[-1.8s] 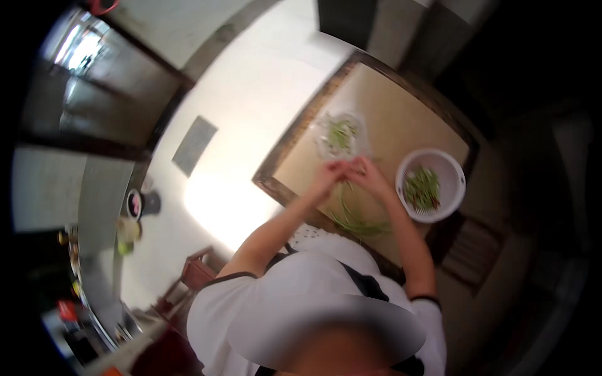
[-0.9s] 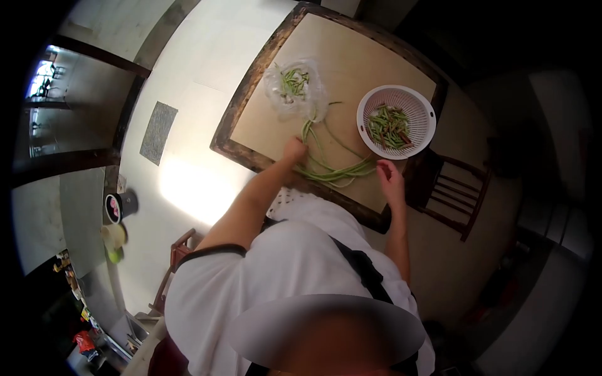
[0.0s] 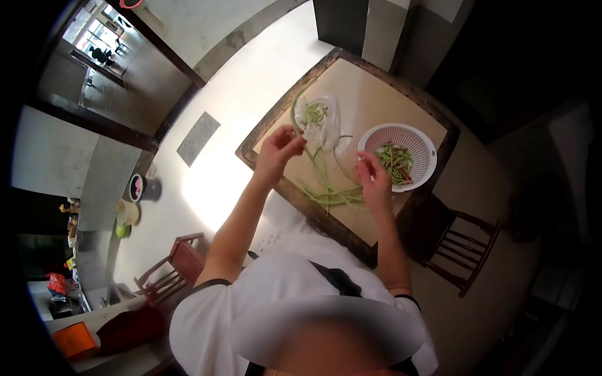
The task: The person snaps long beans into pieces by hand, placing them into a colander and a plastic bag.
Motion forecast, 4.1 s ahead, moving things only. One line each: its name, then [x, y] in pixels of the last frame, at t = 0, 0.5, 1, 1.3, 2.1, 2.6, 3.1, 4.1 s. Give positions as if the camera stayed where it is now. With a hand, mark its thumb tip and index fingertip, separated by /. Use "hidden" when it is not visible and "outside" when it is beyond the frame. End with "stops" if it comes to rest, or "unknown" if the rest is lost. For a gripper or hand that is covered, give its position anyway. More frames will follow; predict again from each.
long green bean: [295, 124] [282, 137] [253, 127] [215, 122] [255, 124] [222, 130] [246, 141] [251, 162]
left hand: [300, 139]/[301, 134] [292, 142]/[290, 130] [248, 126]/[247, 125] [213, 112]/[213, 110] [254, 143]/[263, 138] [242, 137]/[251, 134] [261, 148]/[270, 148] [261, 147]/[265, 146]
right hand: [360, 165]/[359, 156] [301, 131]/[302, 126] [257, 121]/[256, 123] [284, 110]/[286, 106] [266, 149]/[262, 155] [319, 156]/[314, 157] [282, 155]/[280, 160] [288, 146]/[287, 153]

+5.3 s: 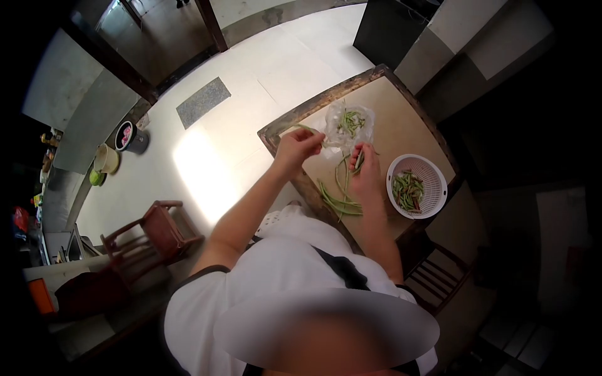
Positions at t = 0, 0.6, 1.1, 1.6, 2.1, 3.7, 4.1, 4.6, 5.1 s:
long green bean: [303, 128] [328, 141] [331, 144] [335, 150] [323, 154] hidden hidden hidden hidden
long green bean: hidden hidden hidden hidden hidden hidden [351, 183] [349, 138] [358, 159]
handful of snapped bean pieces: [358, 161] [342, 159] [352, 160] [346, 161] [365, 168] hidden hidden hidden hidden
left hand: [319, 132]/[317, 133] [332, 151]/[334, 149] [332, 148]/[332, 143] [330, 151]/[332, 148] [325, 148]/[326, 149] [282, 183]/[286, 185] [349, 171]/[354, 167] [349, 136]/[354, 144] [341, 150]/[342, 154]
right hand: [362, 146]/[359, 144] [330, 157]/[330, 162] [359, 140]/[354, 141] [335, 157]/[334, 158] [371, 154]/[369, 155] [355, 188]/[357, 185] [371, 186]/[371, 179] [364, 177]/[366, 166] [394, 146]/[393, 144]

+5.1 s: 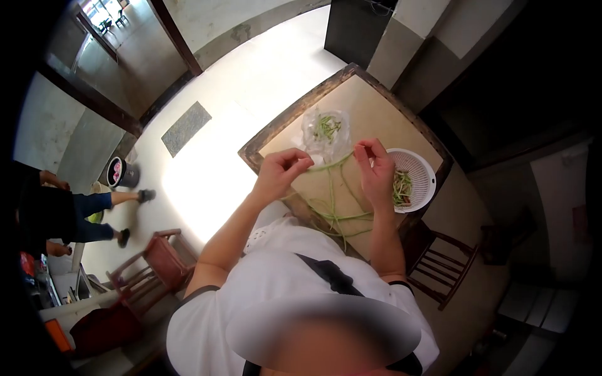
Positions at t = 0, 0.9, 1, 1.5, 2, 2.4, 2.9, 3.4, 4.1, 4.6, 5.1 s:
long green bean: [325, 166] [315, 180] [317, 178] [288, 174] [319, 162] [291, 138] [297, 134] [269, 123] [264, 120] [286, 140] [296, 141]
handful of snapped bean pieces: hidden hidden hidden hidden hidden hidden hidden [321, 176] [316, 177] [308, 182] [319, 171]
left hand: [307, 161]/[309, 164] [310, 163]/[313, 163] [306, 155]/[311, 156] [297, 144]/[300, 143] [307, 159]/[308, 146] [282, 127]/[290, 126] [301, 138]/[309, 140] [313, 169]/[308, 136] [290, 146]/[294, 146] [291, 145]/[297, 146] [305, 160]/[305, 135]
right hand: [359, 147]/[358, 145] [317, 161]/[318, 160] [317, 164]/[320, 164] [321, 148]/[317, 151] [330, 158]/[317, 165] [313, 181]/[309, 192] [315, 160]/[307, 169] [322, 153]/[316, 158] [311, 168]/[312, 173] [301, 165]/[297, 172] [317, 150]/[309, 152]

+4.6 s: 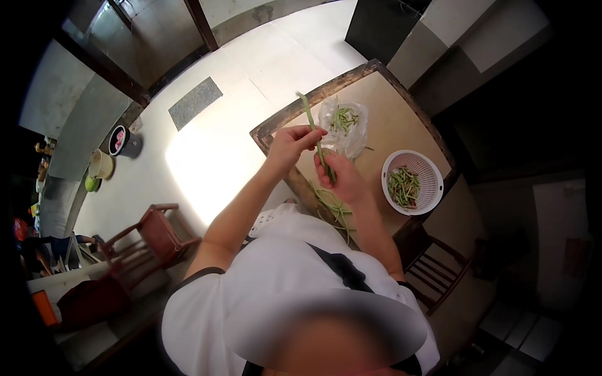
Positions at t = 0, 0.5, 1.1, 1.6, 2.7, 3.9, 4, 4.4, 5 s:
long green bean: [313, 127] [323, 130] [325, 111] [341, 125] [340, 134] hidden hidden hidden hidden
handful of snapped bean pieces: [330, 173] [342, 163] [339, 164] [352, 154] [353, 159] [403, 189] hidden hidden hidden
left hand: [319, 133]/[323, 135] [332, 150]/[334, 125] [329, 137]/[333, 137] [336, 162]/[345, 138] [336, 142]/[342, 140] [319, 178]/[321, 176] [312, 178]/[314, 177] [310, 182]/[311, 180] [318, 187]/[318, 184]
right hand: [326, 155]/[320, 161] [342, 142]/[333, 143] [330, 156]/[328, 160] [339, 151]/[335, 155] [342, 157]/[341, 158] [403, 186]/[399, 185] [396, 190]/[393, 189] [394, 184]/[396, 181] [336, 204]/[340, 202]

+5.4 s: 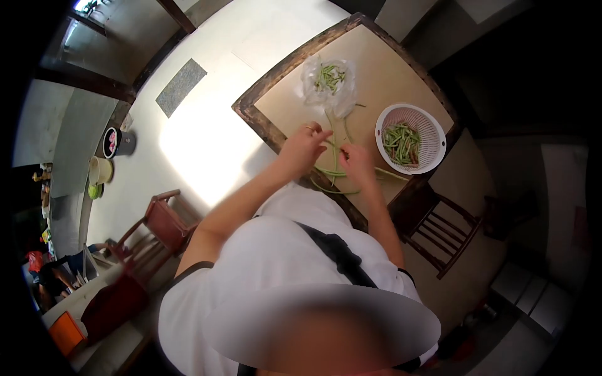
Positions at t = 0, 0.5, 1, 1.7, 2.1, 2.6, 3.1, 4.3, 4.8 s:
long green bean: [362, 162] [354, 131] [372, 107] [256, 117] [268, 123] [259, 145] [281, 151] [345, 154] hidden
left hand: [323, 148]/[326, 139] [336, 138]/[336, 139] [332, 118]/[341, 102] [294, 97]/[303, 98] [295, 115]/[301, 114] [300, 115]/[308, 118] [307, 136]/[308, 132] [324, 141]/[326, 152] [318, 90]/[318, 87]
right hand: [343, 153]/[342, 150] [354, 136]/[351, 138] [409, 124]/[407, 118] [312, 142]/[306, 148] [322, 123]/[320, 128] [310, 132]/[301, 133] [310, 135]/[305, 138] [337, 142]/[338, 144] [421, 153]/[421, 152]

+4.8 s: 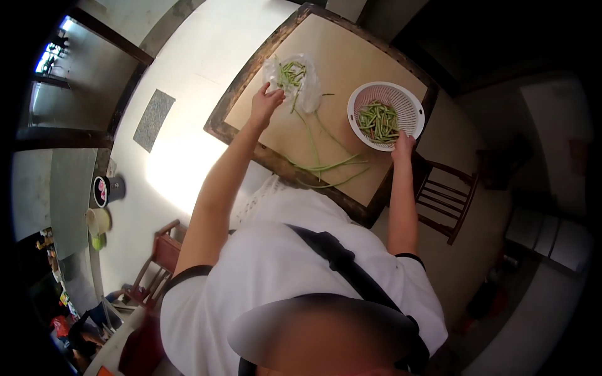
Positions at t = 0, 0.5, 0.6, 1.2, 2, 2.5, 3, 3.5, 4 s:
long green bean: [327, 168] [314, 174] [311, 170] [226, 163] [256, 172] [238, 197] [246, 148] [236, 127] [229, 111]
left hand: [280, 92]/[279, 89] [253, 154]/[257, 152] [250, 157]/[254, 155] [230, 126]/[243, 123] [269, 152]/[265, 146] [267, 144]/[265, 135] [246, 134]/[254, 139] [216, 105]/[236, 98] [239, 94]/[248, 94]
right hand: [399, 127]/[399, 126] [326, 167]/[323, 163] [325, 164]/[323, 161] [281, 158]/[275, 143] [277, 140]/[280, 137] [281, 117]/[274, 127] [297, 91]/[290, 99] [290, 132]/[283, 131] [284, 140]/[273, 142]

